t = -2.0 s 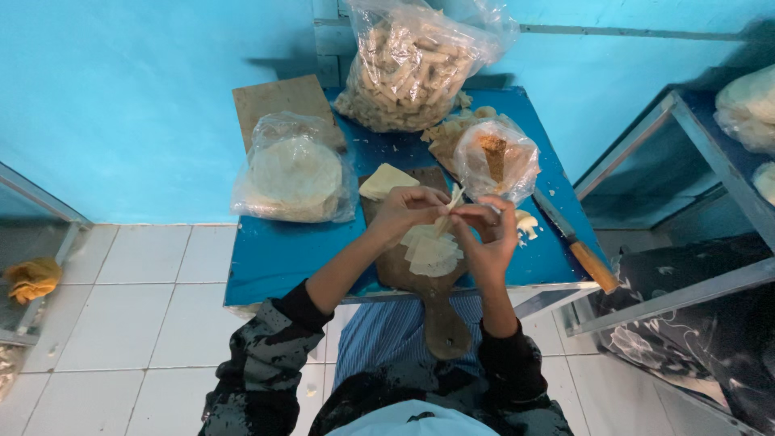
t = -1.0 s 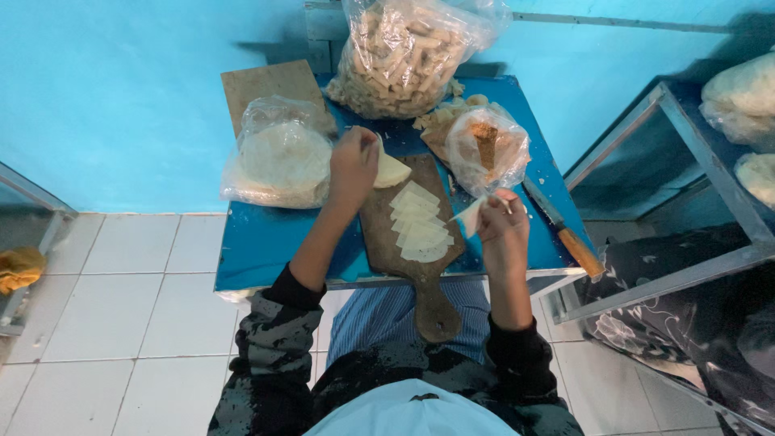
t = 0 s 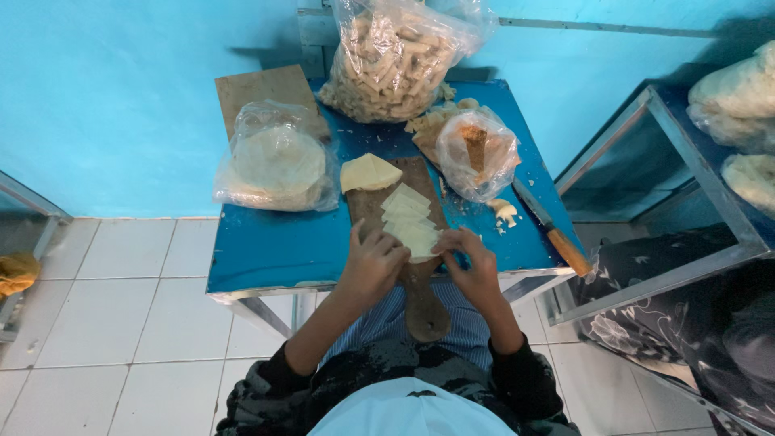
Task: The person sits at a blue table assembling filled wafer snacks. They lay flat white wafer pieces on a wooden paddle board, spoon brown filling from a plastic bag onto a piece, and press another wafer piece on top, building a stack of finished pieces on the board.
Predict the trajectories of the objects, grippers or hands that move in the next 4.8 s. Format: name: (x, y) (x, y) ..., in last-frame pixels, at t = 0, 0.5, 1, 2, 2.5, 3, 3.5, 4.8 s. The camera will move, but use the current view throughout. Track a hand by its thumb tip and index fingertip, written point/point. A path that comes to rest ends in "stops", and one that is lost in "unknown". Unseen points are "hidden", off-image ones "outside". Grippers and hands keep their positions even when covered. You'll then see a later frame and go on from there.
left hand: (400, 261)/(404, 257) (399, 276)/(402, 265) (400, 275)/(395, 255) (406, 280)/(393, 251) (410, 284)/(402, 253) stops
right hand: (442, 251)/(445, 241) (492, 245)/(482, 225) (523, 239)/(514, 218) (520, 238)/(510, 218) (447, 256)/(419, 235) (438, 253)/(413, 233) (436, 242)/(410, 223) (432, 227)/(403, 209)

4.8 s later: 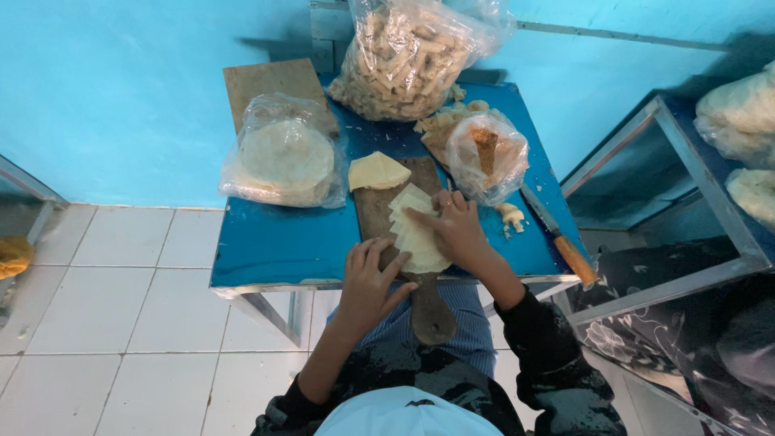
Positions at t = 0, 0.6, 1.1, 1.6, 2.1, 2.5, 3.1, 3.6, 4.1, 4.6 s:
right hand: (435, 227)/(408, 209) (441, 224)/(413, 209) (438, 215)/(416, 189) (525, 231)/(505, 214) (453, 218)/(434, 196) (438, 206)/(418, 186) (441, 200)/(418, 176) (498, 175)/(509, 148) (478, 173)/(482, 143) (486, 158)/(496, 134)

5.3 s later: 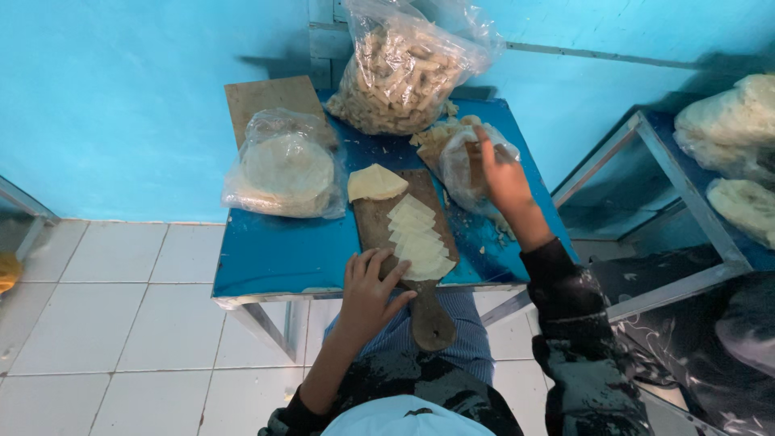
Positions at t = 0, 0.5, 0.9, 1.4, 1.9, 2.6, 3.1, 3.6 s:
small spoon: hidden (494, 155) (497, 160) (502, 176) (443, 255) (445, 256) (460, 242) (492, 176)
left hand: (414, 293)/(407, 261) (413, 293)/(405, 261) (411, 293)/(402, 260) (403, 287)/(396, 268) (400, 283)/(394, 278) (402, 276)/(399, 263) (402, 276)/(401, 263) (412, 271)/(415, 258)
right hand: (493, 168)/(480, 128) (495, 160)/(506, 127) (501, 162)/(514, 133) (532, 170)/(556, 154) (466, 242)/(481, 218) (467, 249)/(484, 226) (482, 237)/(501, 218) (491, 197)/(519, 168)

